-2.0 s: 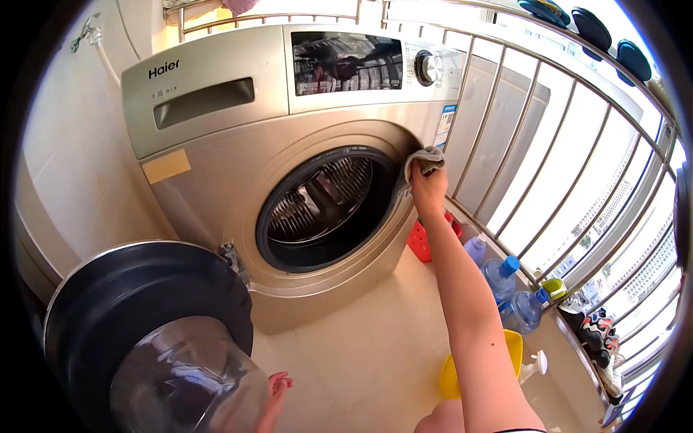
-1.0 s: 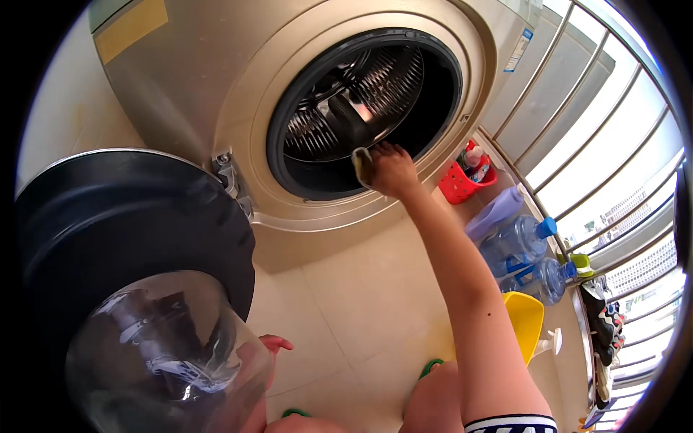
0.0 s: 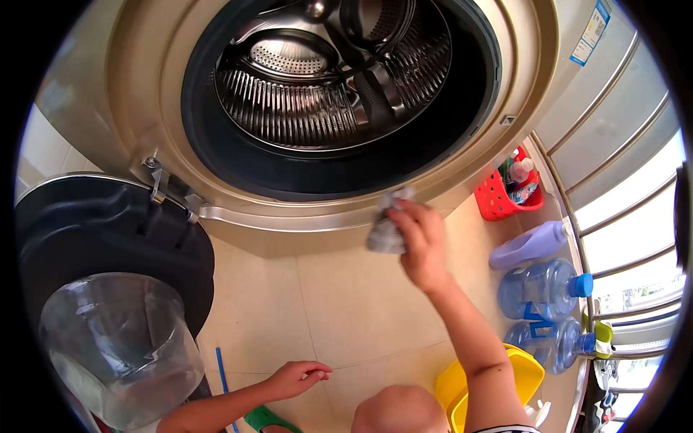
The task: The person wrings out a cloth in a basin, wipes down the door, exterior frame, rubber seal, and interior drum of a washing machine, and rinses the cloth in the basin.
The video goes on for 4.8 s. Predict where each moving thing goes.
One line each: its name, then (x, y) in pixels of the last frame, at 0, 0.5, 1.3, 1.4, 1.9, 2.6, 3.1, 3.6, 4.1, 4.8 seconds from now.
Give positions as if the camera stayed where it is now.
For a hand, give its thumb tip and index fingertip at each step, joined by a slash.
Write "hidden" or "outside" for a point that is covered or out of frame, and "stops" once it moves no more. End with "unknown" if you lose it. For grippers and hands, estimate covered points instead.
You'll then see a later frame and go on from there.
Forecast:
grey cloth: (389, 222) (291, 231) (354, 225) (379, 218) (351, 223) (357, 221) (259, 234) (433, 197) (476, 168) (497, 146)
left hand: (322, 371)/(329, 369) (348, 328)/(356, 326) (330, 315)/(336, 314) (332, 319)/(339, 317) (325, 305)/(333, 302) (313, 297)/(321, 293) (306, 291)/(313, 290) (312, 293)/(320, 289) unknown
right hand: (404, 227)/(394, 208) (299, 242)/(290, 220) (357, 238)/(348, 217) (372, 236)/(365, 216) (356, 239)/(343, 215) (359, 237)/(345, 215) (274, 245)/(254, 221) (424, 215)/(420, 195) (473, 186)/(472, 174) (486, 169)/(487, 158)

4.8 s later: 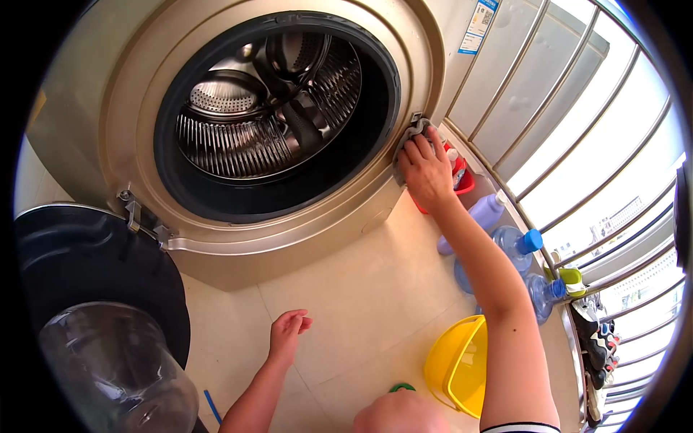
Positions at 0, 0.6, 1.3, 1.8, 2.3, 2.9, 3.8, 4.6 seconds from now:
grey cloth: (412, 141) (330, 292) (345, 297) (325, 307) (384, 225) (423, 49) (115, 110) (135, 127)
left hand: (298, 313)/(305, 310) (286, 294)/(289, 284) (321, 309)/(322, 308) (301, 300)/(309, 287) (315, 297)/(314, 284) (290, 285)/(298, 277) (249, 284)/(257, 273) (257, 298)/(264, 289)
right hand: (405, 162)/(405, 153) (341, 289)/(319, 279) (365, 282)/(354, 278) (343, 313)/(342, 278) (387, 229)/(396, 213) (420, 54)/(435, 61) (111, 158)/(100, 125) (143, 160)/(135, 140)

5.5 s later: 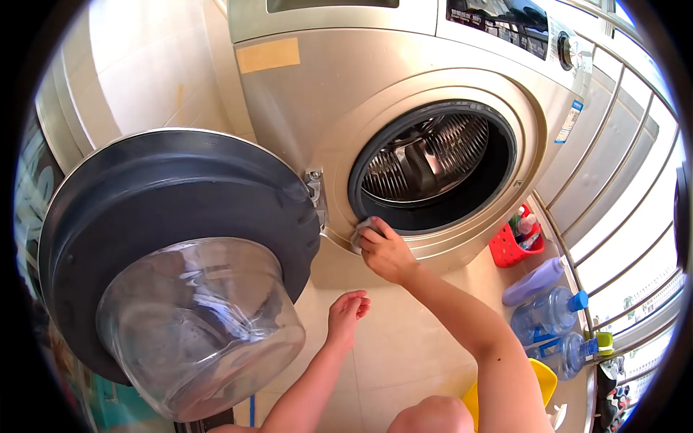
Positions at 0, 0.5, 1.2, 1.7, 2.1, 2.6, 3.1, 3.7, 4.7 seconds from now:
grey cloth: (363, 234) (345, 262) (322, 244) (319, 248) (351, 222) (318, 219) (310, 222) (338, 208) (324, 178)
left hand: (358, 296)/(364, 292) (328, 263)/(328, 249) (327, 278)/(334, 268) (330, 282)/(337, 272) (326, 281)/(331, 273) (325, 284)/(329, 275) (330, 287)/(333, 279) (333, 290)/(337, 284) (338, 291)/(342, 285)
right hand: (371, 253)/(368, 245) (347, 271)/(346, 246) (324, 261)/(313, 244) (325, 259)/(310, 246) (366, 233)/(353, 218) (331, 232)/(308, 216) (321, 237)/(302, 216) (344, 206)/(330, 183) (331, 197)/(326, 176)

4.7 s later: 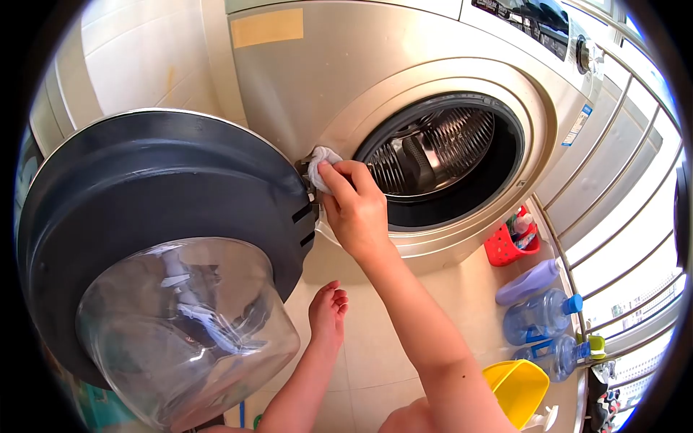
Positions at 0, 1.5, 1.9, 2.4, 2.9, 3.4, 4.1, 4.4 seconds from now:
grey cloth: (323, 168) (389, 248) (409, 250) (432, 251) (449, 262) (363, 269) (391, 275) (450, 265)
left hand: (331, 288)/(336, 281) (351, 289)/(355, 283) (354, 286)/(357, 281) (350, 287)/(354, 280) (339, 296)/(342, 291) (326, 297)/(328, 293) (314, 303)/(315, 298) (325, 320)/(327, 316)
right hand: (329, 189)/(326, 166) (392, 261)/(388, 248) (399, 265)/(401, 259) (418, 262)/(418, 255) (441, 266)/(450, 256) (362, 279)/(359, 270) (382, 274)/(396, 270) (439, 266)/(453, 260)

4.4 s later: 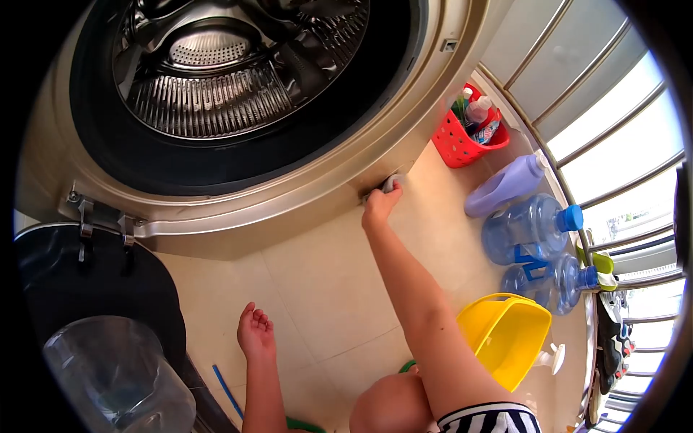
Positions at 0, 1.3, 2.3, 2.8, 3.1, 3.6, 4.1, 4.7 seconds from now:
grey cloth: (389, 185) (396, 164) (460, 104) (398, 176) (298, 231) (258, 248) (258, 248) (223, 260)
left hand: (248, 308)/(250, 302) (287, 305)/(290, 300) (296, 292)/(299, 286) (282, 307)/(285, 301) (257, 320)/(259, 313) (246, 331)/(248, 323) (229, 320)/(230, 313) (231, 335)/(233, 329)
right hand: (374, 190)/(392, 178) (371, 183)/(390, 157) (431, 121)/(454, 98) (395, 171)/(407, 164) (295, 234)/(320, 218) (252, 246)/(258, 230) (256, 242)/(260, 235) (224, 254)/(223, 247)

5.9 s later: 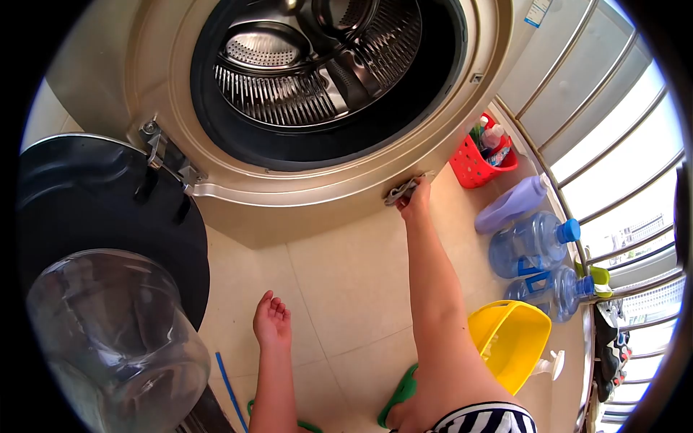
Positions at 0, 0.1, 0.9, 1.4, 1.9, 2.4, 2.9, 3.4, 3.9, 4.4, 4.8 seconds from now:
grey cloth: (403, 191) (398, 191) (440, 271) (514, 335) (497, 329) (497, 329) (497, 329) (497, 329) (372, 289) (382, 311) (368, 300)
yellow plastic basin: (507, 343) (507, 343) (507, 343) (497, 353) (494, 355) (481, 337) (427, 308) (407, 309) (396, 306) stops
left hand: (267, 295)/(269, 290) (273, 298)/(275, 293) (412, 283)/(415, 267) (493, 347)/(487, 321) (486, 342)/(482, 327) (467, 315)/(462, 302) (408, 267)/(412, 254) (379, 262)/(383, 244) (371, 280)/(372, 278) (382, 288)/(393, 285) (353, 290)/(364, 286)
right hand: (412, 176)/(403, 180) (416, 171)/(407, 175) (473, 261)/(439, 248) (513, 328)/(512, 323) (535, 355)/(554, 339) (526, 340)/(534, 322) (469, 330)/(483, 316) (436, 312)/(441, 306) (389, 303)/(379, 297) (393, 303)/(392, 299) (391, 298)/(389, 287)

